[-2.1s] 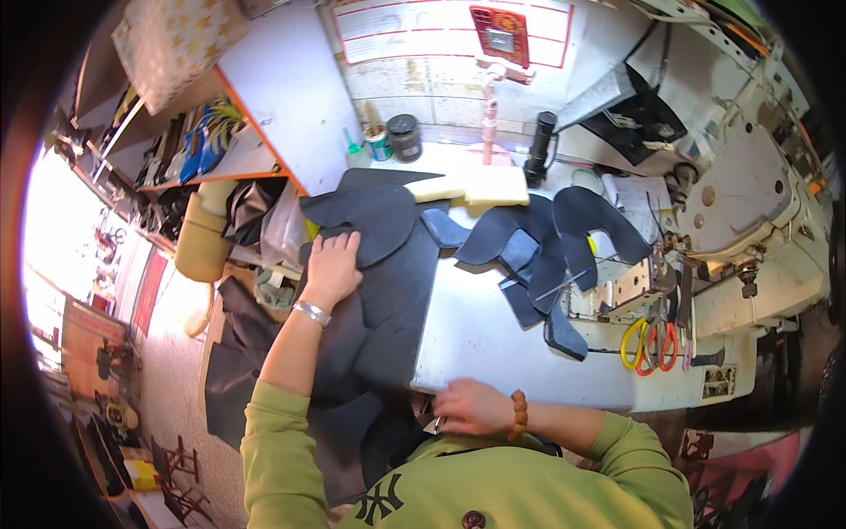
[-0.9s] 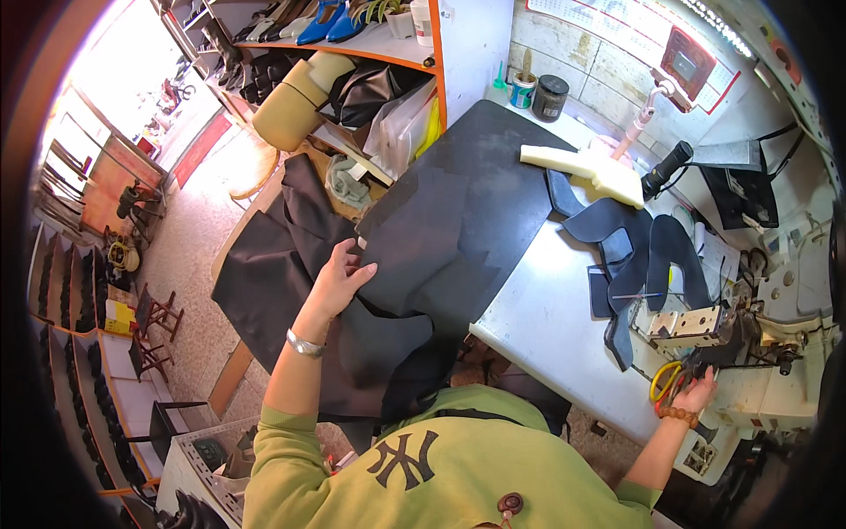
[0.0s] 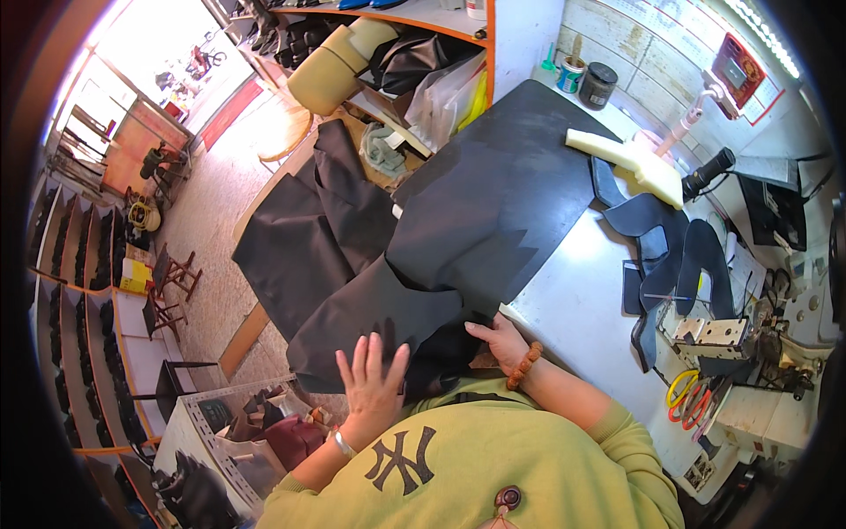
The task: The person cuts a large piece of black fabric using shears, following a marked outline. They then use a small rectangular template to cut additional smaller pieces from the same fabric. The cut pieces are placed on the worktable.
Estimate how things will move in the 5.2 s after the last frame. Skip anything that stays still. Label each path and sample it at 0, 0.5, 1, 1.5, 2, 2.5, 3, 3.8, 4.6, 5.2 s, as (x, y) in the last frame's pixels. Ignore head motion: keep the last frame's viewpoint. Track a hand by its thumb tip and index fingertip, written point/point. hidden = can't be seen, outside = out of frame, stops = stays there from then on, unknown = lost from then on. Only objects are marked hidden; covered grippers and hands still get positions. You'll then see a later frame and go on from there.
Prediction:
large black fabric sheet: (410, 298) (384, 301) (412, 318) (413, 337) (452, 274) (463, 282) (467, 281) (464, 290) (470, 290) (472, 291)
left hand: (396, 382)/(400, 346) (222, 241)/(221, 234) (361, 214)/(354, 206) (468, 297)/(468, 290) (471, 152)/(463, 138) (508, 173)/(478, 160) (489, 173)/(482, 162) (475, 190)/(465, 187) (467, 184)/(461, 180) (462, 185)/(471, 184)
right hand: (467, 324)/(467, 313) (499, 303)/(491, 297) (524, 352)/(514, 342) (523, 354)/(509, 345) (521, 300)/(506, 296) (516, 316)/(505, 314) (519, 317)/(509, 309) (529, 298)/(532, 276) (553, 264)/(548, 283) (546, 264)/(544, 287)

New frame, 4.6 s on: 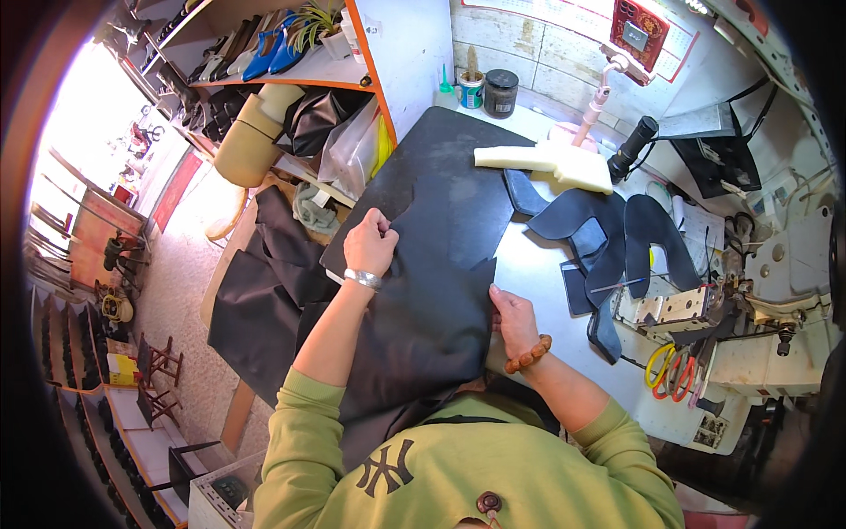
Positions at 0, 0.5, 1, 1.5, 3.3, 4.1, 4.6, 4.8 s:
large black fabric sheet: (416, 331) (417, 332) (418, 336) (413, 339) (422, 300) (431, 309) (431, 343) (431, 343)
left hand: (388, 232)/(382, 229) (383, 234)/(391, 231) (411, 245)/(401, 232) (392, 299)/(362, 276) (374, 278)/(375, 296) (391, 280)/(388, 253) (441, 290)/(439, 253) (430, 281)/(433, 254)
right hand: (487, 288)/(487, 307) (480, 290)/(485, 312) (490, 283)/(495, 279) (396, 269)/(414, 230) (448, 192)/(455, 184) (453, 185)/(458, 171) (420, 233)/(426, 204) (463, 303)/(487, 272)

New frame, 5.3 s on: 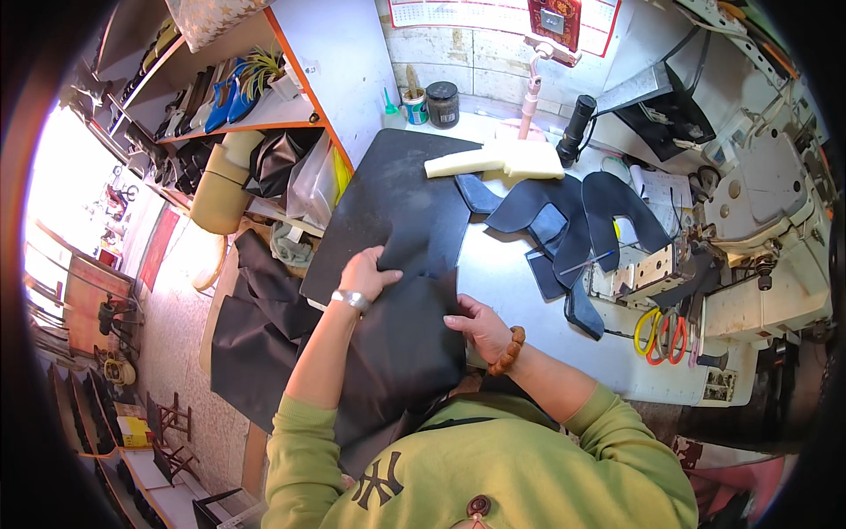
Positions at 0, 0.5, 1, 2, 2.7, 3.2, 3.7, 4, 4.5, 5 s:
large black fabric sheet: (403, 346) (398, 340) (418, 344) (407, 352) (407, 352) (407, 352) (407, 352) (407, 352) (419, 339) (409, 356)
small rectangular template: (545, 275) (545, 275) (545, 275) (403, 264) (408, 259) (408, 262) (407, 264) (408, 262) (421, 263) (415, 262)
left hand: (398, 276)/(389, 255) (384, 267)/(371, 262) (404, 248)/(393, 242) (402, 291)/(369, 258) (406, 282)/(402, 262) (405, 283)/(406, 267) (406, 284)/(405, 271) (409, 282)/(407, 272) (421, 261)/(416, 258) (409, 257)/(405, 256)
right hand: (445, 319)/(439, 299) (446, 341)/(417, 317) (482, 329)/(486, 300) (426, 266)/(418, 261) (433, 301)/(424, 273) (432, 306)/(426, 280) (430, 307)/(425, 282) (431, 296)/(433, 271) (438, 271)/(430, 269) (423, 310)/(425, 300)

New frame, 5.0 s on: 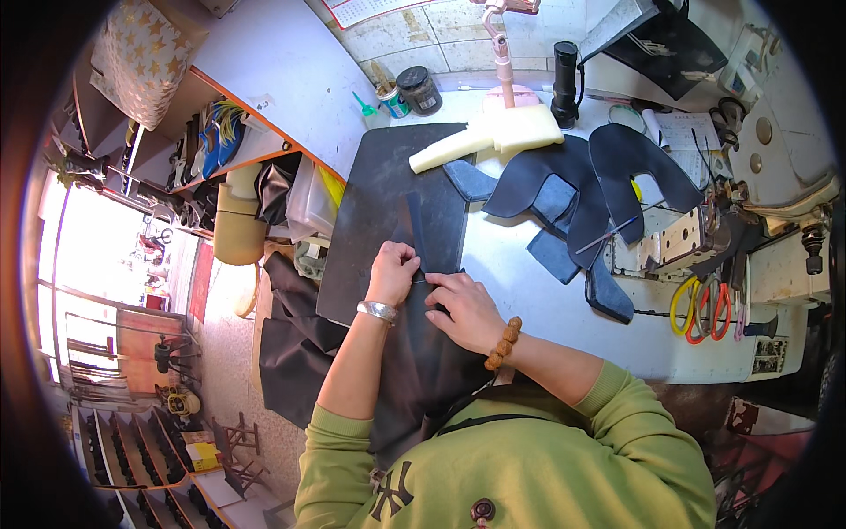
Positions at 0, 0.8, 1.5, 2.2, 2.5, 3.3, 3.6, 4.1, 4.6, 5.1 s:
large black fabric sheet: (423, 364) (413, 355) (410, 351) (406, 352) (403, 359) (403, 359) (403, 359) (414, 357) (422, 354) (422, 354)
small rectangular template: (420, 264) (403, 270) (398, 270) (398, 270) (398, 270) (394, 272) (393, 271) (395, 268) (396, 272) (412, 266)
left hand: (416, 259)/(411, 259) (375, 287)/(357, 276) (367, 289)/(355, 285) (366, 285)/(353, 275) (368, 283)/(364, 274) (391, 291)/(379, 273) (386, 278)/(372, 270) (394, 301)/(394, 290) (368, 287)/(359, 271) (409, 283)/(399, 254)
right hand: (431, 315)/(433, 304) (434, 292)/(429, 280) (431, 302)/(426, 276) (434, 314)/(430, 289) (434, 311)/(430, 288) (411, 278)/(394, 268) (412, 277)/(394, 266) (414, 274)/(388, 249) (423, 281)/(396, 262) (441, 319)/(426, 296)

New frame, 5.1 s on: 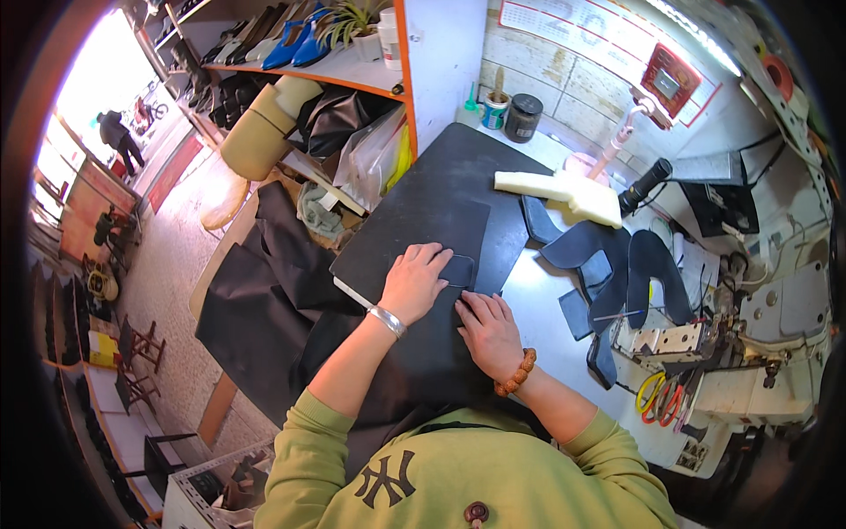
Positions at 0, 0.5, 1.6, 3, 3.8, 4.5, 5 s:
large metal shears: (686, 403) (686, 403) (686, 403) (686, 403) (682, 402) (543, 312) (519, 298)
left hand: (442, 283)/(447, 252) (442, 253)/(436, 249) (441, 256)/(450, 244) (445, 260)/(459, 240) (458, 271)/(469, 246) (458, 275)/(472, 251) (458, 276)/(472, 255)

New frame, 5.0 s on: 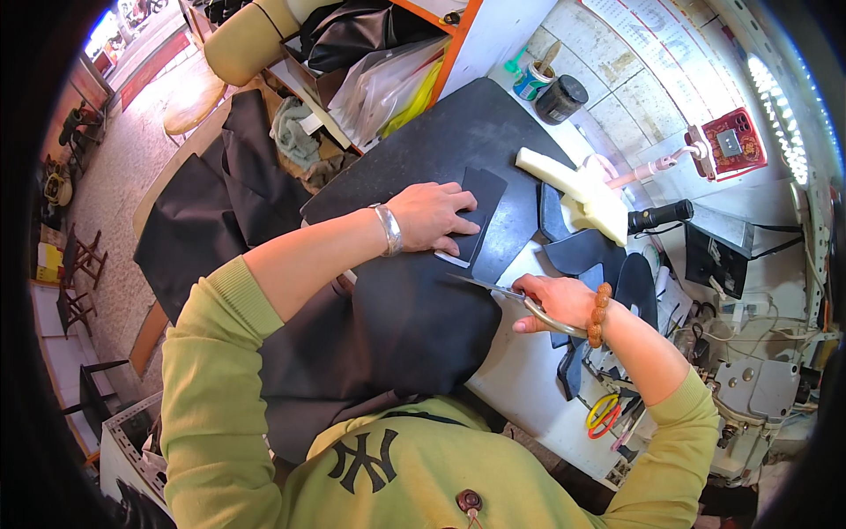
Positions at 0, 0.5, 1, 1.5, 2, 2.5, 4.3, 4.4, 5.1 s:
large black fabric sheet: (403, 324) (403, 324) (403, 324) (403, 324) (388, 321) (391, 327) (372, 352) stops
large metal shears: (522, 299) (517, 299) (502, 292) (503, 303) (488, 297) (492, 299) (473, 350) (473, 351) (463, 354)
left hand: (451, 251)/(473, 231) (452, 243)/(473, 232) (452, 241)/(475, 225) (450, 230)/(461, 221) (447, 221)/(448, 187) (458, 224)/(442, 193) (439, 265)/(472, 228) (434, 276)/(474, 227) (423, 294)/(475, 222)
right hand: (513, 329)/(521, 292) (509, 326)/(522, 300) (490, 320)/(504, 286) (487, 326)/(505, 296) (469, 317)/(496, 293) (470, 320)/(493, 287) (441, 372)/(461, 340) (441, 374)/(460, 341) (429, 368)/(445, 340)

